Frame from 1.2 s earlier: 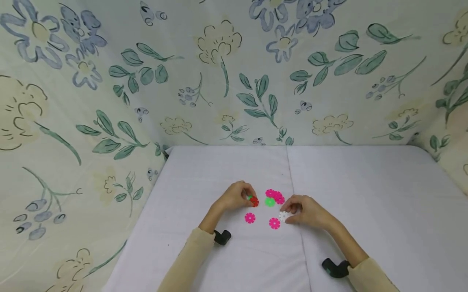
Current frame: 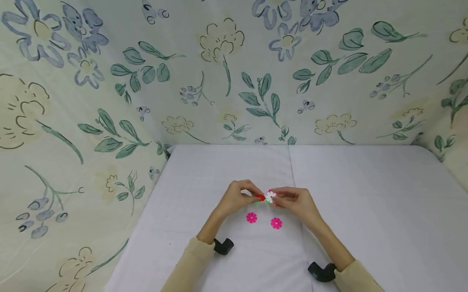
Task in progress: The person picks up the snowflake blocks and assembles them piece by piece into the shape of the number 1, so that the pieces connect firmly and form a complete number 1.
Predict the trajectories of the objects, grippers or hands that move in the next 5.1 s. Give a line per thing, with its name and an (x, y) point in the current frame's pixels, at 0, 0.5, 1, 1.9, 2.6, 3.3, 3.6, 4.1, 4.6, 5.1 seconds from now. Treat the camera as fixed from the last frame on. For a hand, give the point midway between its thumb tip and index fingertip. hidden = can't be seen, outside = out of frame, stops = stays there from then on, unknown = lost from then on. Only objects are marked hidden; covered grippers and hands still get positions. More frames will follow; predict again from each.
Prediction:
red snowflake block: (260, 197) (260, 192) (260, 192) (260, 191) (254, 191) (250, 192) (250, 192) (249, 193) (252, 194) (255, 195)
white snowflake block: (271, 196) (270, 191) (267, 192) (267, 192) (258, 192) (254, 186) (254, 187) (254, 187) (256, 188) (260, 188)
left hand: (265, 198) (265, 193) (265, 192) (267, 193) (264, 192) (259, 186) (259, 188) (259, 188) (261, 188) (263, 190)
right hand: (277, 196) (276, 192) (274, 191) (274, 192) (286, 189) (280, 192) (277, 194) (281, 197) (281, 188) (279, 185)

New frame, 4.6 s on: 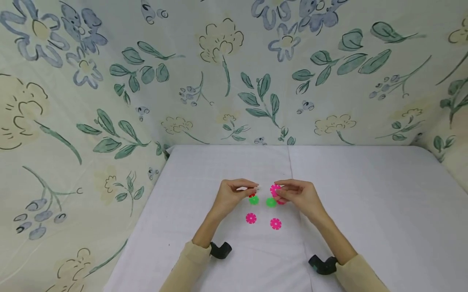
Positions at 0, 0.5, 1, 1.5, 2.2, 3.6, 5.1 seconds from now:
red snowflake block: (252, 195) (254, 196) (255, 195) (251, 197) (251, 197) (239, 193) hidden
pink snowflake block: (275, 190) (271, 188) (270, 187) (267, 190) (267, 192) (255, 192) (258, 193)

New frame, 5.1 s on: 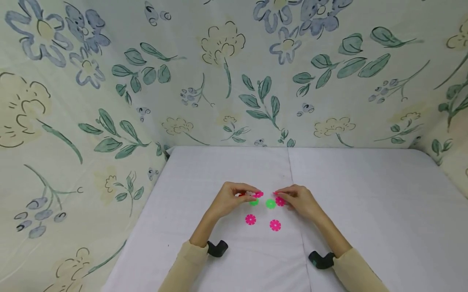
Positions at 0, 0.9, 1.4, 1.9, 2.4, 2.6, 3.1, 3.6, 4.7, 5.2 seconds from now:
pink snowflake block: (279, 198) (272, 193) (270, 193) (269, 193) (268, 195) (267, 196) (264, 199) (264, 196) (258, 196) (254, 196)
right hand: (282, 195) (278, 192) (277, 192) (274, 192) (272, 193) (272, 194) (270, 196) (270, 196) (284, 192) (280, 199)

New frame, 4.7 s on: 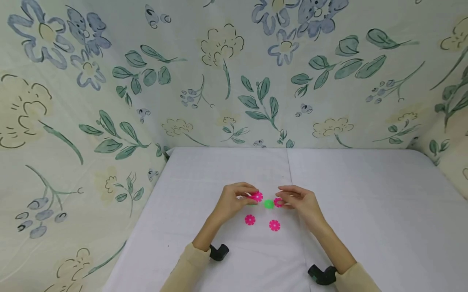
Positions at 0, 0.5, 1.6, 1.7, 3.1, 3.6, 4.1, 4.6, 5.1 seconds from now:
green snowflake block: (268, 204) (268, 204) (268, 205) (267, 205) (263, 197) stops
right hand: (283, 192) (279, 199) (272, 205) (272, 205) (269, 199) (268, 200) (266, 202) (265, 203) (269, 199)

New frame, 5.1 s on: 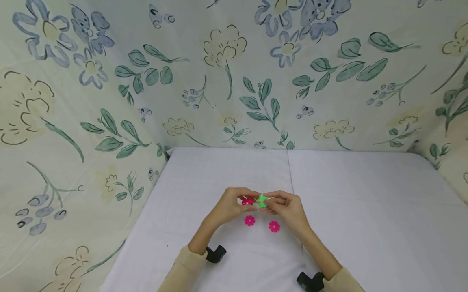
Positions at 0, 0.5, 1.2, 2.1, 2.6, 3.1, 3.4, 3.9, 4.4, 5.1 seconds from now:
pink snowflake block: (245, 201) (244, 199) (235, 197) (237, 200) (237, 199) (240, 199) (240, 199) hidden hidden hidden
pink snowflake block: (252, 201) (252, 199) (243, 198) (245, 201) (246, 200) (249, 200) (249, 200) (251, 199) (253, 201) (239, 198)
green snowflake block: (261, 200) (261, 200) (252, 200) (254, 202) (255, 201) (257, 201) (257, 200) (259, 199) (261, 203) (248, 199)
pink snowflake block: hidden hidden (280, 205) (279, 206) (278, 205) (268, 199) (268, 199) (267, 198) (268, 202) (256, 200)
right hand: (269, 200) (269, 197) (291, 198) (283, 206) (282, 205) (274, 199) (273, 199) (272, 199) (273, 202) (278, 200)

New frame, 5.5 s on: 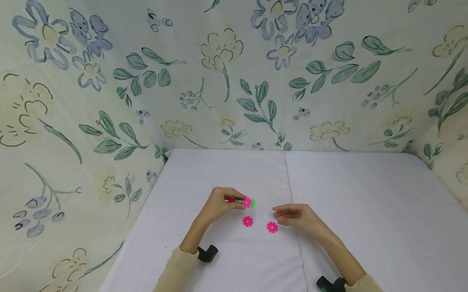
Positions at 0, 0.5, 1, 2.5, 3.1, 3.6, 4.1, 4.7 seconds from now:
pink snowflake block: (272, 227) (272, 227) (273, 229) (262, 200) (260, 202) (260, 203) (259, 202) (252, 201)
right hand: (281, 216) (277, 228) (273, 232) (267, 199) (265, 203) (263, 203) (262, 202) (260, 198)

